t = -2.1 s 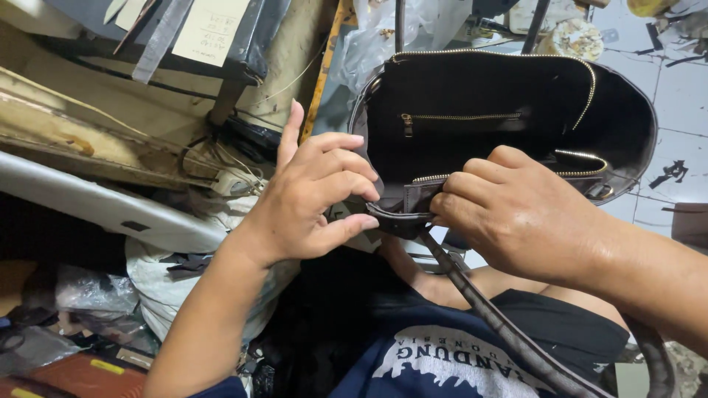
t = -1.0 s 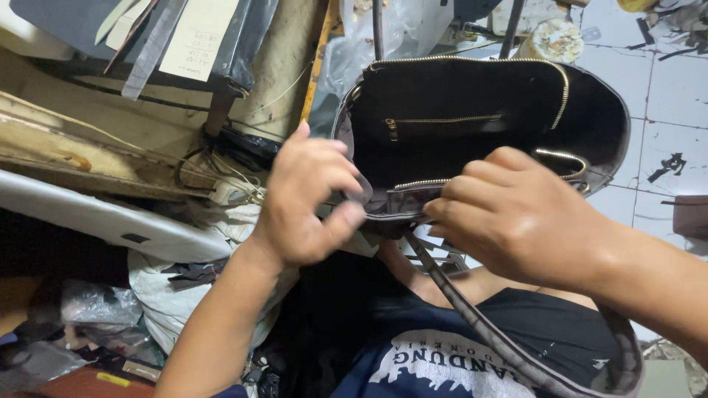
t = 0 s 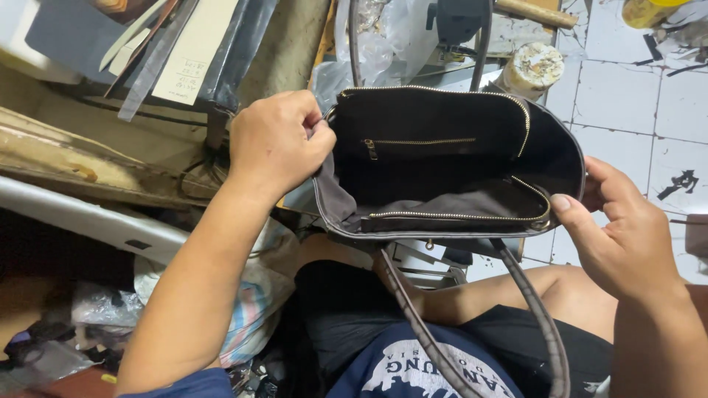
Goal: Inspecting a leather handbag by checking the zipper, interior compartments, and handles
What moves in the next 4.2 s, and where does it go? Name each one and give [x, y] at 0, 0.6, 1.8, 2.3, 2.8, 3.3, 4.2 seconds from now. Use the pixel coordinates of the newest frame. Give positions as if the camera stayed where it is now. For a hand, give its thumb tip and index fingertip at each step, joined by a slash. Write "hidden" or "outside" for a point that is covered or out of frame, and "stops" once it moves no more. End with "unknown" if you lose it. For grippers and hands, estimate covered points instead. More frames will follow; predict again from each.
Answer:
dark brown leather handbag: [448, 164] [445, 163] [459, 164] [448, 163] [448, 166] [438, 171] [428, 169]
left hand: [316, 131]/[311, 135] [313, 129]/[308, 134] [366, 158]/[361, 145] [443, 249]/[430, 243] [444, 235]/[430, 252] [436, 243]/[424, 239] [426, 242]/[428, 223]
right hand: [563, 201]/[572, 159] [561, 207]/[578, 163] [611, 198]/[609, 179] [544, 222]/[553, 223] [565, 231]/[574, 214] [544, 236]/[544, 227] [514, 232]/[518, 224]

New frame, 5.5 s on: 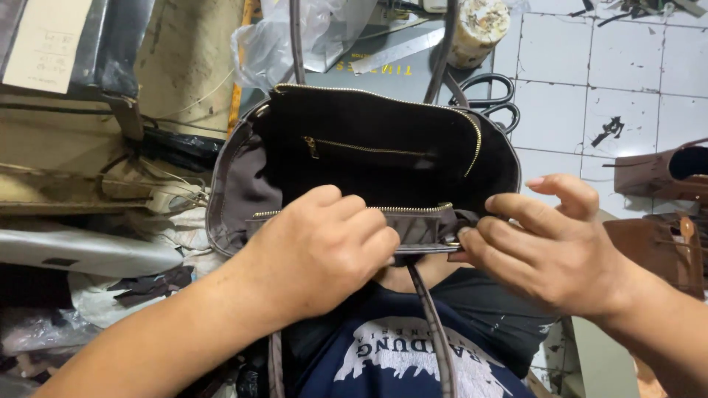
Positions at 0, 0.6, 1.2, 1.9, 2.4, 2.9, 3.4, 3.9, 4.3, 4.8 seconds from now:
dark brown leather handbag: [365, 171] [365, 170] [377, 169] [371, 170] [376, 172] [380, 172] [377, 172] [379, 178] [385, 182] [387, 176]
left hand: [381, 238]/[366, 255] [371, 238]/[344, 235] [325, 236]/[302, 233] [321, 251]/[314, 236] [317, 259]/[314, 247] [301, 267]/[295, 256] [290, 267]/[280, 261] [298, 270]/[292, 264] [308, 283]/[297, 280] [301, 275]/[299, 266]
right hand: [460, 247]/[469, 236] [394, 243]/[422, 231] [379, 235]/[420, 224] [393, 235]/[393, 225] [373, 252]/[373, 235] [378, 251]/[380, 229] [382, 245]/[383, 232] [382, 252]/[385, 232] [389, 246]/[381, 229] [332, 290]/[332, 252]

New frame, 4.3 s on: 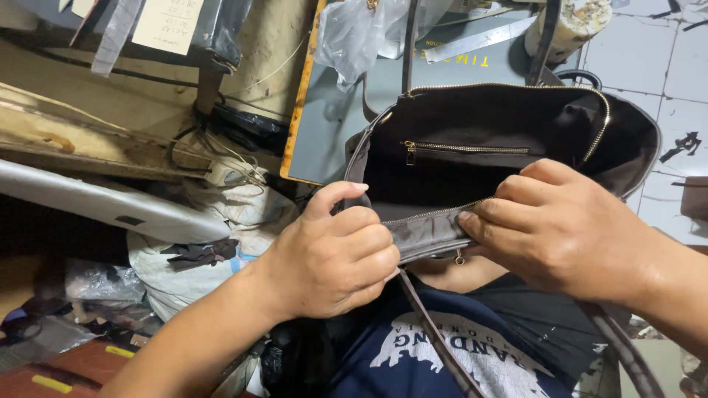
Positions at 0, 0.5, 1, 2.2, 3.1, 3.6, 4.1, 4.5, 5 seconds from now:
dark brown leather handbag: [496, 168] [502, 161] [501, 163] [501, 171] [492, 185] [488, 181] [483, 179] [489, 177] [492, 172]
left hand: [395, 264]/[381, 260] [392, 255]/[385, 246] [382, 250]/[378, 247] [365, 162]/[339, 139] [350, 139]/[326, 149] [345, 128]/[322, 145] [330, 160]/[304, 174] [323, 167]/[307, 180] [362, 155]/[332, 128]
right hand: [477, 237]/[468, 220] [418, 274]/[420, 236] [403, 268]/[410, 259] [472, 252]/[487, 261] [372, 133]/[378, 129] [370, 115]/[391, 126] [368, 109]/[398, 117] [385, 103]/[401, 117] outside

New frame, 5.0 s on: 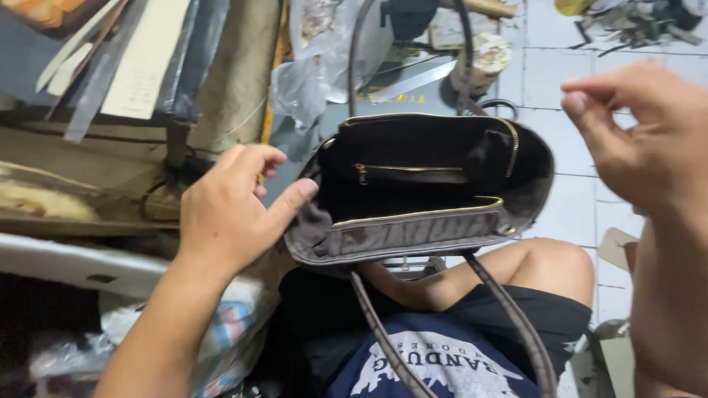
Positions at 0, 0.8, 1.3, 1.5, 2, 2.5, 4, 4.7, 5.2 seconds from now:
dark brown leather handbag: [420, 188] [416, 205] [415, 233] [411, 229] [406, 223] [400, 212] [398, 187] [394, 195] [385, 187]
left hand: [308, 186]/[281, 166] [338, 161]/[346, 145] [321, 176]/[335, 162] [322, 171]/[336, 158] [321, 171]/[335, 155] [304, 155]/[318, 137] [397, 249]/[405, 209] [346, 221]/[333, 187] [252, 239]/[258, 191]
right hand: [572, 92]/[568, 86] [537, 160]/[534, 140] [539, 167]/[531, 163] [528, 162]/[515, 153] [509, 156]/[513, 152] [499, 144]/[505, 139] [520, 197]/[510, 169] [516, 215]/[510, 189] [502, 220]/[502, 176]

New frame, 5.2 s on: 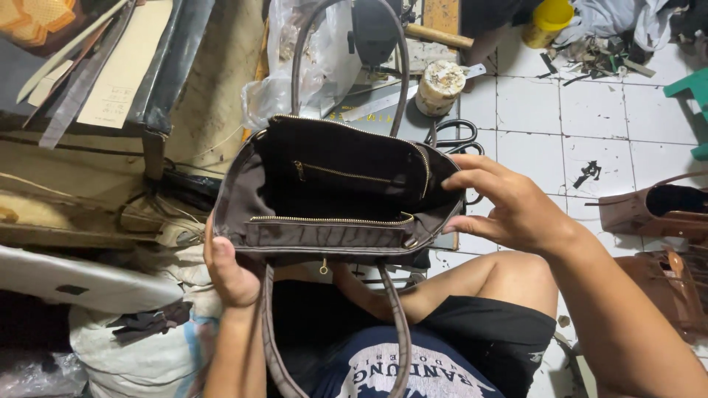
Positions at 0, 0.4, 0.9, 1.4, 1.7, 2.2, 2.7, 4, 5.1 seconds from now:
dark brown leather handbag: [337, 193] [349, 176] [360, 172] [352, 179] [349, 187] [348, 185] [343, 183] [339, 180] [333, 172]
left hand: [209, 241]/[220, 196] [236, 185]/[256, 149] [226, 238]/[247, 238] [438, 295]/[431, 257] [468, 286]/[423, 283] [424, 280]/[416, 283] [424, 280]/[410, 282] [423, 276]/[415, 276] [376, 292]/[385, 281]
right hand: [445, 226]/[442, 184] [450, 236]/[455, 199] [464, 234]/[459, 229] [447, 258]/[446, 256] [448, 264]/[444, 254] [441, 270]/[439, 260] [441, 256]/[443, 248] [453, 203]/[481, 211] [441, 184]/[449, 167]

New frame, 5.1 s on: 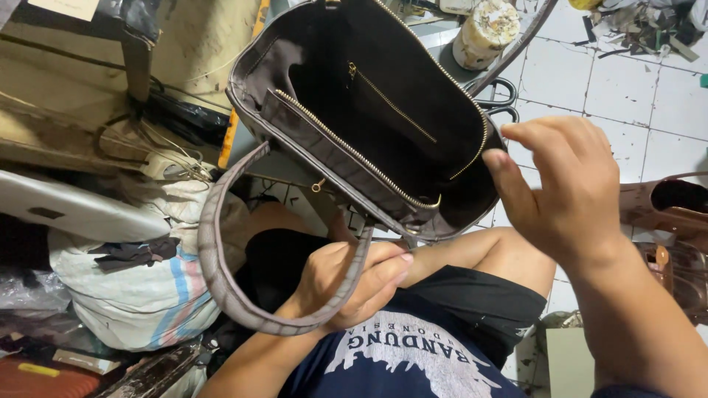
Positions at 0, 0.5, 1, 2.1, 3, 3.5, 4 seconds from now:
dark brown leather handbag: [365, 122] [374, 125] [378, 116] [375, 119] [375, 123] [411, 119] [408, 122]
left hand: [396, 267]/[409, 256] [413, 254]/[430, 228] [441, 224]/[448, 206] [431, 274]/[443, 263] [256, 178]/[215, 124] [325, 180]/[293, 128] [216, 121]/[218, 63]
right hand: [494, 154]/[507, 134] [454, 221]/[453, 213] [453, 224]/[459, 211] [440, 219]/[446, 213] [436, 218]/[450, 210] [499, 161]/[507, 157] [579, 148]/[597, 108]

